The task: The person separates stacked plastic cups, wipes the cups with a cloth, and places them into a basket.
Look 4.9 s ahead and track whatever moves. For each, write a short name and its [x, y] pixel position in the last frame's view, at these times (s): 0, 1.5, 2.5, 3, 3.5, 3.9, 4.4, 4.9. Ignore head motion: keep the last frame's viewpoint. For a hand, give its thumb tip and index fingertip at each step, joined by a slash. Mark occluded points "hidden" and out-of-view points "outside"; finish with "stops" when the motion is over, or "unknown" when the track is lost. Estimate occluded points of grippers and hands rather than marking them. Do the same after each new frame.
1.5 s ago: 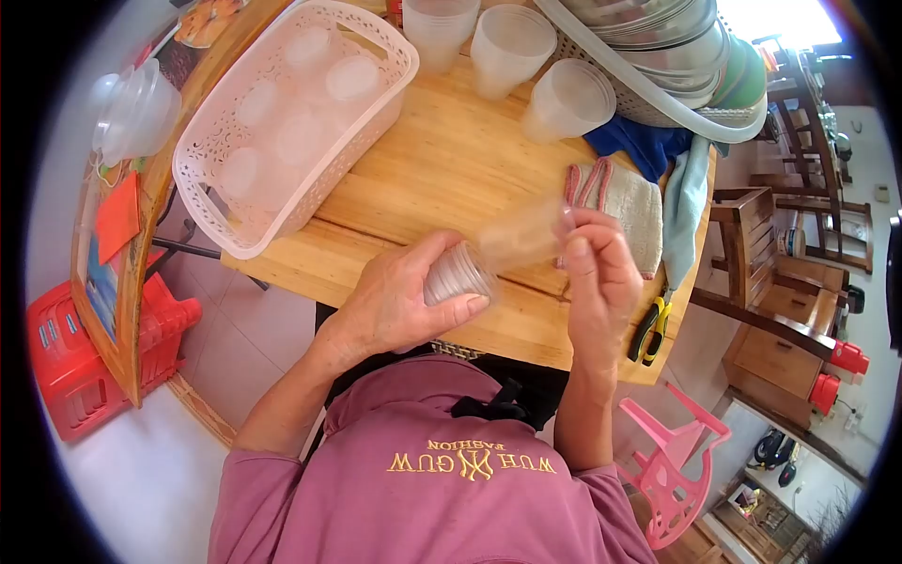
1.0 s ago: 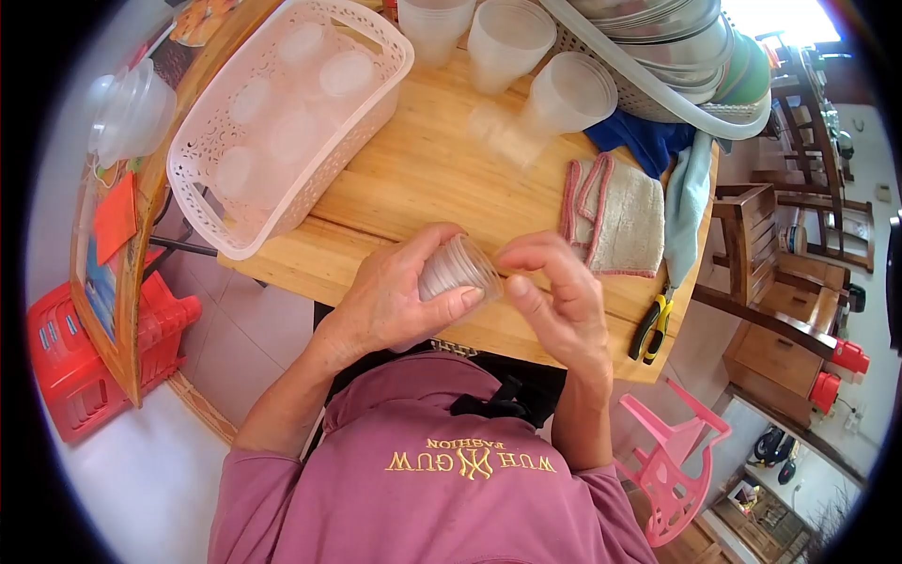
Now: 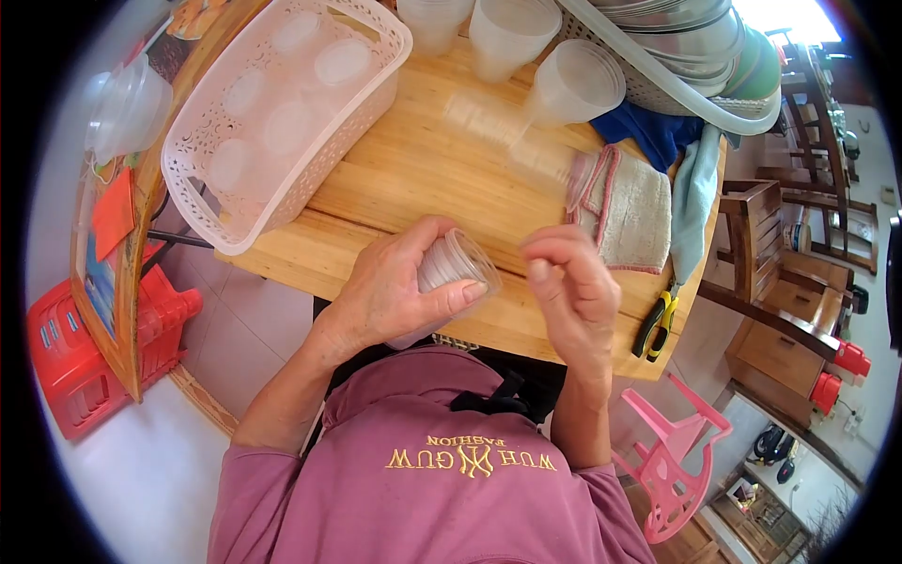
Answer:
stack of clear plastic cups: [451, 271] [446, 262] [437, 276] [442, 280] [451, 292] [463, 302] [472, 306] [462, 288]
clear plastic cup: hidden [462, 245] [466, 195] stops
left hand: [484, 292]/[454, 237] [483, 283]/[450, 232] [477, 302]/[441, 240] [477, 302]/[448, 251] [469, 312]/[459, 254] [477, 320]/[477, 269] [481, 325]/[491, 278] [483, 304]/[482, 261]
right hand: [539, 257]/[542, 245] [495, 271]/[498, 263] [484, 294]/[488, 274] [487, 301]/[488, 293] [493, 318]/[496, 310] [505, 328]/[507, 320] [509, 328]/[514, 322] [582, 248]/[592, 222]

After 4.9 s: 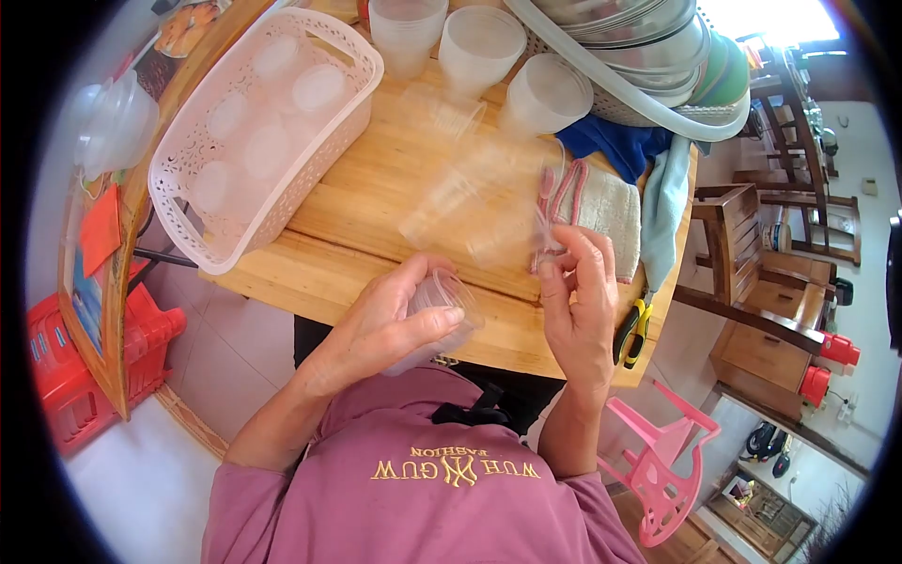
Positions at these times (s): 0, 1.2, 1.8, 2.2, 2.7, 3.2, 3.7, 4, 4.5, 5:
stack of clear plastic cups: [434, 303] [393, 296] [380, 300] [388, 297] [385, 293] [394, 298] [382, 285] [385, 288] [374, 291] [385, 297]
clear plastic cup: hidden [433, 252] [438, 234] stops
clear plastic cup: hidden hidden hidden hidden [449, 264] [456, 166] [387, 125] stops
clear plastic cup: hidden hidden hidden hidden hidden hidden hidden hidden [449, 243] [497, 123]
left hand: [453, 318]/[453, 277] [417, 281]/[392, 207] [404, 298]/[394, 249] [407, 314]/[402, 257] [413, 313]/[402, 268] [417, 321]/[402, 270] [415, 319]/[395, 252] [417, 329]/[392, 250] [404, 324]/[375, 255] [414, 334]/[385, 258]
right hand: [549, 262]/[557, 236] [483, 272]/[487, 262] [452, 303]/[452, 279] [431, 319]/[431, 306] [501, 293]/[505, 282] [518, 207]/[517, 192] [416, 299]/[415, 287] [408, 311]/[417, 306] [479, 263]/[486, 268] [444, 288]/[443, 273]

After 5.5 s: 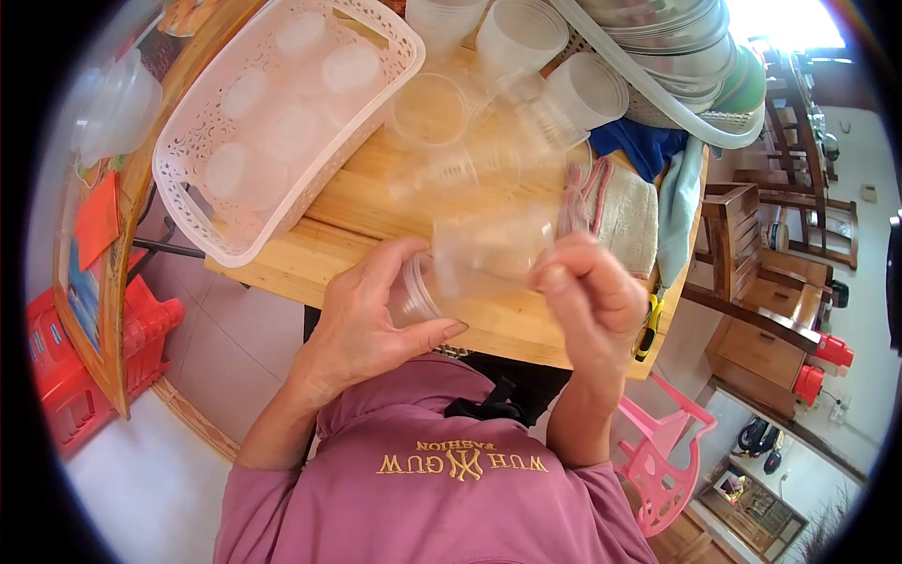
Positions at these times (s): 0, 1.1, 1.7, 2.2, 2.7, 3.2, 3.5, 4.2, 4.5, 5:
stack of clear plastic cups: [416, 293] [389, 297] [338, 309] [386, 310] [379, 308] hidden hidden hidden hidden hidden
clear plastic cup: [493, 251] [530, 208] stops
clear plastic cup: hidden [423, 279] [406, 219] stops
clear plastic cup: hidden hidden hidden hidden [430, 301] [494, 307] [455, 316] [478, 292] [475, 296] [458, 269]
clear plastic cup: hidden hidden hidden hidden hidden [391, 304] [386, 305] [345, 253] [342, 254] [334, 257]
left hand: [456, 328]/[423, 246] [434, 328]/[401, 252] [374, 338]/[342, 268] [427, 355]/[396, 267] [426, 357]/[393, 263] [418, 352]/[392, 255] [415, 358]/[380, 249] [382, 278]/[311, 195] [370, 281]/[299, 205] [346, 284]/[294, 224]
right hand: [540, 270]/[543, 271] [452, 324]/[451, 311] [409, 312]/[395, 279] [420, 351]/[415, 336] [484, 328]/[475, 322] [533, 324]/[528, 322] [496, 314]/[504, 292] [500, 327]/[510, 325] [498, 329]/[507, 332] [477, 310]/[493, 301]

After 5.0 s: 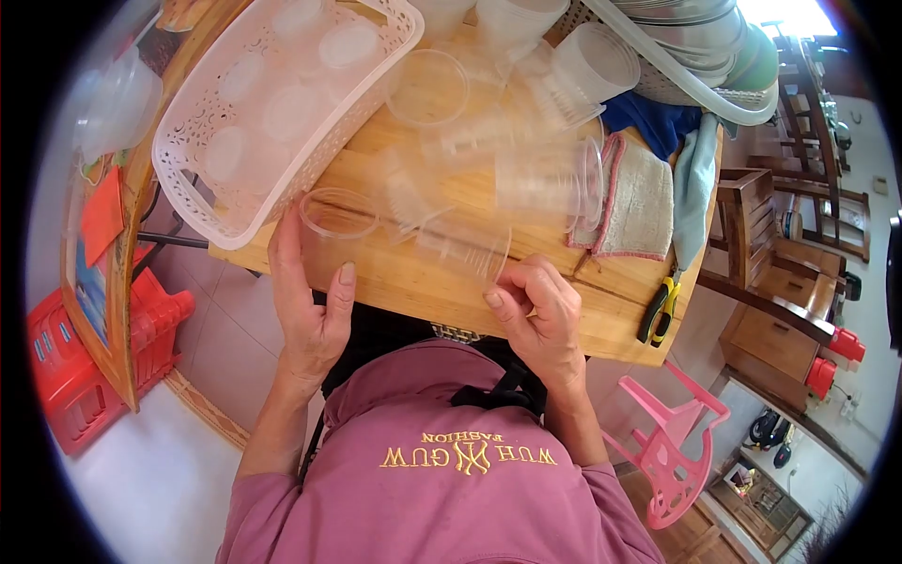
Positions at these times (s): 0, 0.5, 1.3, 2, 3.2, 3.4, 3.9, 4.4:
clear plastic cup: [465, 247] [423, 305] [452, 273] [494, 308] [507, 319] [507, 320] [533, 357] [548, 354]
beige cloth with pink trim: [626, 197] [626, 197] [626, 197] [626, 197] [636, 182] [647, 181] [663, 280] [616, 274]
left hand: [348, 264]/[293, 204] [393, 313]/[332, 266] [380, 298]/[360, 266] [407, 329]/[390, 291] [503, 346]/[496, 287] [502, 343]/[496, 285] [525, 360]/[536, 279] [548, 359]/[557, 281]
right hand: [485, 290]/[503, 281] [476, 303]/[497, 298] [493, 285]/[499, 269] [526, 297]/[528, 289] [610, 210]/[644, 180] [650, 212]/[659, 195] [703, 320]/[720, 258] [663, 305]/[672, 251]

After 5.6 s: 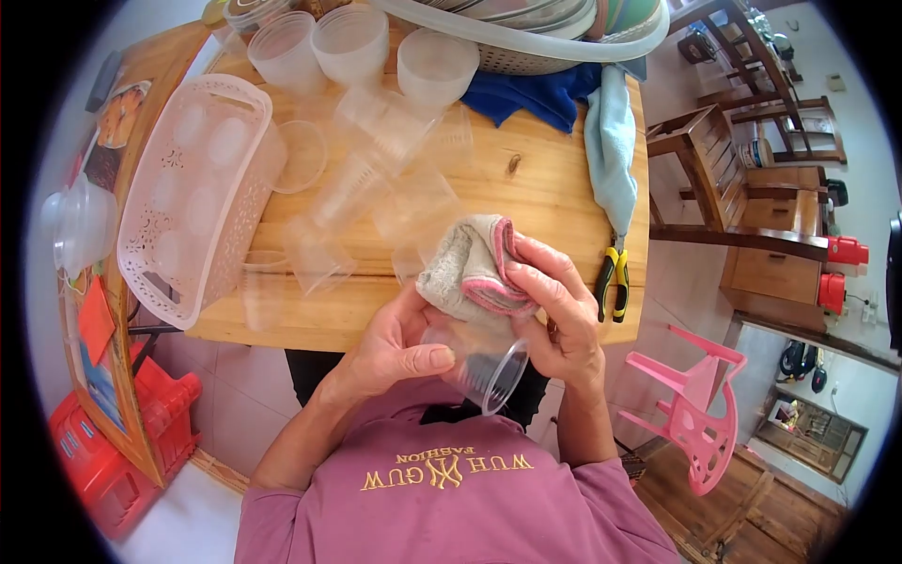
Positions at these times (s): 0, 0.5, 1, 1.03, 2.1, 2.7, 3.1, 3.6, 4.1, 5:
clear plastic cup: [476, 364] [470, 363] [422, 317] [424, 317] [432, 328] [420, 330] [425, 344] [419, 322] [383, 299] [405, 311]
beige cloth with pink trim: [476, 268] [487, 257] [513, 323] [509, 323] [487, 326] [467, 330] [450, 341] [544, 281] [460, 327] [467, 288]
left hand: [451, 350]/[461, 269] [439, 345]/[454, 269] [394, 317]/[404, 269] [400, 320]/[407, 269] [425, 348]/[410, 288] [407, 346]/[397, 289] [459, 387]/[445, 313] [434, 355]/[426, 298] [317, 291]/[401, 248] [348, 273]/[413, 252]
right hand: [519, 303]/[512, 268] [505, 298]/[519, 242] [547, 351]/[530, 312] [543, 350]/[526, 313] [480, 334]/[491, 302] [482, 358]/[478, 309] [474, 356]/[469, 328] [546, 320]/[576, 268] [482, 347]/[475, 321] [472, 324]/[492, 275]

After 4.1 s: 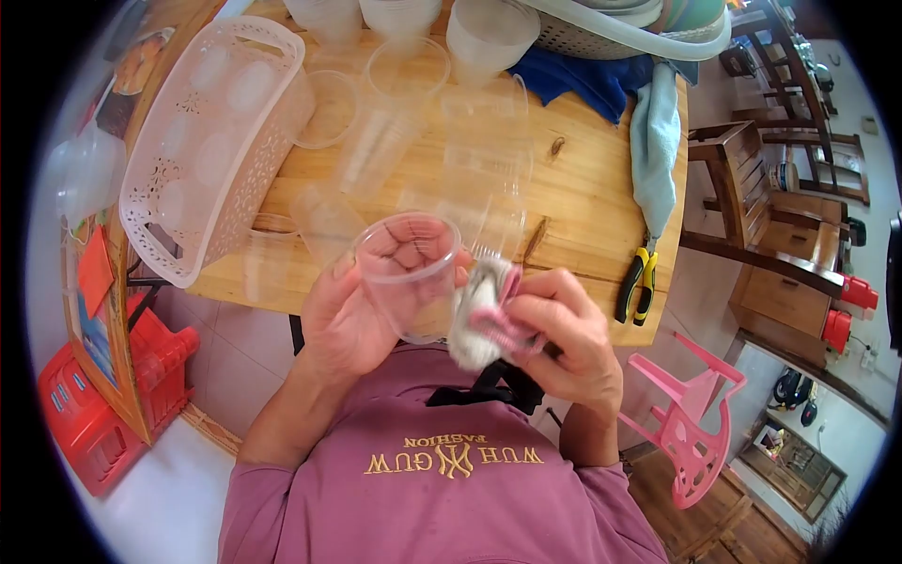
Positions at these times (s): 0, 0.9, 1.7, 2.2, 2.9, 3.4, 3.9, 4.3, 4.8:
clear plastic cup: [410, 275] [431, 290] [429, 336] [420, 298] [291, 300] [127, 84] hidden hidden hidden
beige cloth with pink trim: [492, 316] [515, 276] [501, 275] [525, 289] [603, 268] [576, 251] [569, 249] [571, 251] [578, 254]
left hand: [336, 260]/[434, 220] [372, 241]/[444, 225] [428, 365]/[445, 253] [397, 332]/[393, 210] [339, 384]/[293, 215] [137, 83]/[127, 57] [171, 55]/[156, 36] [147, 71]/[143, 51] [351, 285]/[338, 240]
right hand: [507, 338]/[506, 310] [505, 314]/[536, 264] [495, 305]/[527, 263] [526, 307]/[538, 265] [607, 279]/[622, 238] [586, 252]/[596, 228] [578, 250]/[590, 229] [576, 253]/[590, 230] [586, 254]/[599, 230]

